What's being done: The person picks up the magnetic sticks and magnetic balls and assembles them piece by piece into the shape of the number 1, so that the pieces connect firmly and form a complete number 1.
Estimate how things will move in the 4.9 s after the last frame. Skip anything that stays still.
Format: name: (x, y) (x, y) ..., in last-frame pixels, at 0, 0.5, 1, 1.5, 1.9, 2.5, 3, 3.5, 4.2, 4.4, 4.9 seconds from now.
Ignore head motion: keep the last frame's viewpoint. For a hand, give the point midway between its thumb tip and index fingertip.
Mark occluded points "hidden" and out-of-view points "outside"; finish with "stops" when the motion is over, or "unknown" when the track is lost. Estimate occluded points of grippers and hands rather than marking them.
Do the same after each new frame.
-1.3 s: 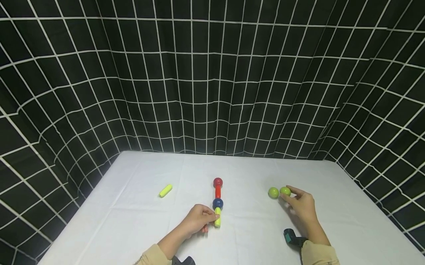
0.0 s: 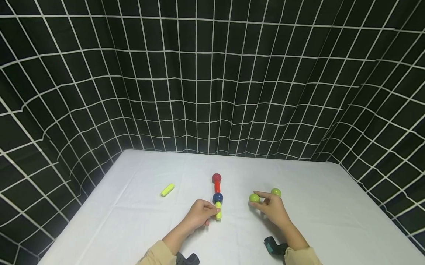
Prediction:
green magnetic ball: (254, 199) (248, 202) (244, 205) (234, 212) (228, 217) (222, 222) (220, 221) stops
right hand: (256, 199) (250, 202) (246, 205) (236, 213) (229, 218) (224, 224) (221, 224) (221, 222) stops

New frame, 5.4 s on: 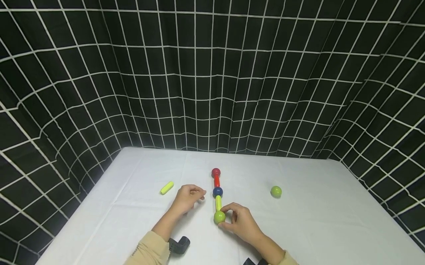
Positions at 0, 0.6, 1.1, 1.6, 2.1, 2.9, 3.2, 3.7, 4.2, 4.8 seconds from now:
green magnetic ball: (219, 217) (219, 217) (220, 216) (220, 217) (219, 217) (220, 215) (221, 214) (222, 212) (223, 210) (225, 208)
yellow magnetic stick: (167, 188) (167, 188) (167, 188) (168, 187) (168, 188) (171, 188) (178, 188) (192, 196) (207, 205) (211, 214)
left hand: (208, 192) (179, 179) (171, 181) (171, 186) (172, 188) (175, 186) (183, 187) (197, 194) (212, 203) (217, 214)
right hand: (224, 219) (224, 219) (224, 219) (224, 219) (224, 219) (224, 217) (225, 215) (225, 214) (227, 211) (230, 210)

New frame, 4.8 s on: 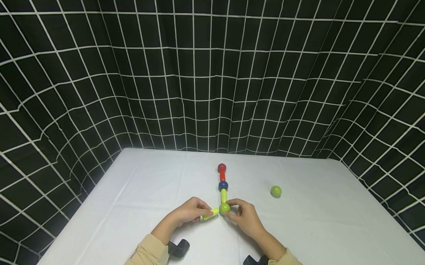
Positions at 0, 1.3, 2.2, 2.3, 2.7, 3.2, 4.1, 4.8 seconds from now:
yellow magnetic stick: (211, 214) (216, 220) (222, 224) stops
left hand: (217, 214) (221, 221) (228, 224) stops
right hand: (229, 209) (228, 209) (228, 209) (228, 209) (228, 209) (228, 210) (228, 209) (251, 195)

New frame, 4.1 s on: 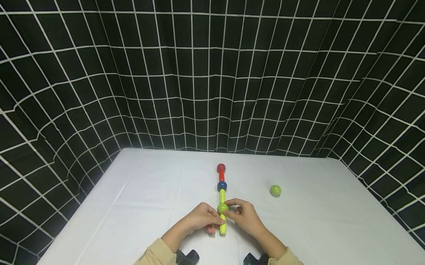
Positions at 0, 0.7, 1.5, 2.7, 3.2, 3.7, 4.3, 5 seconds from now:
right hand: (227, 209) (250, 195) (273, 188) (279, 190) (280, 190) (279, 191) (280, 191) (277, 193)

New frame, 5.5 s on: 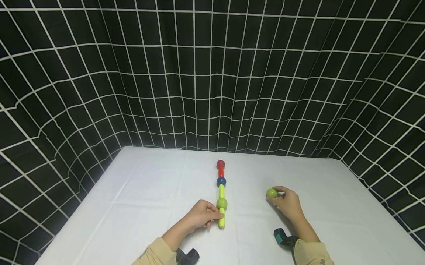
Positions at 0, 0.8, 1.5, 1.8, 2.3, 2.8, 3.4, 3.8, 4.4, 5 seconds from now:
green magnetic ball: (271, 194) (265, 195) (261, 197) (260, 199) (256, 204) (244, 215) (231, 225) (226, 230) (222, 234) (222, 232)
right hand: (275, 194) (268, 196) (265, 197) (263, 199) (258, 204) (245, 216) (232, 228) (226, 233) (223, 236) (223, 235)

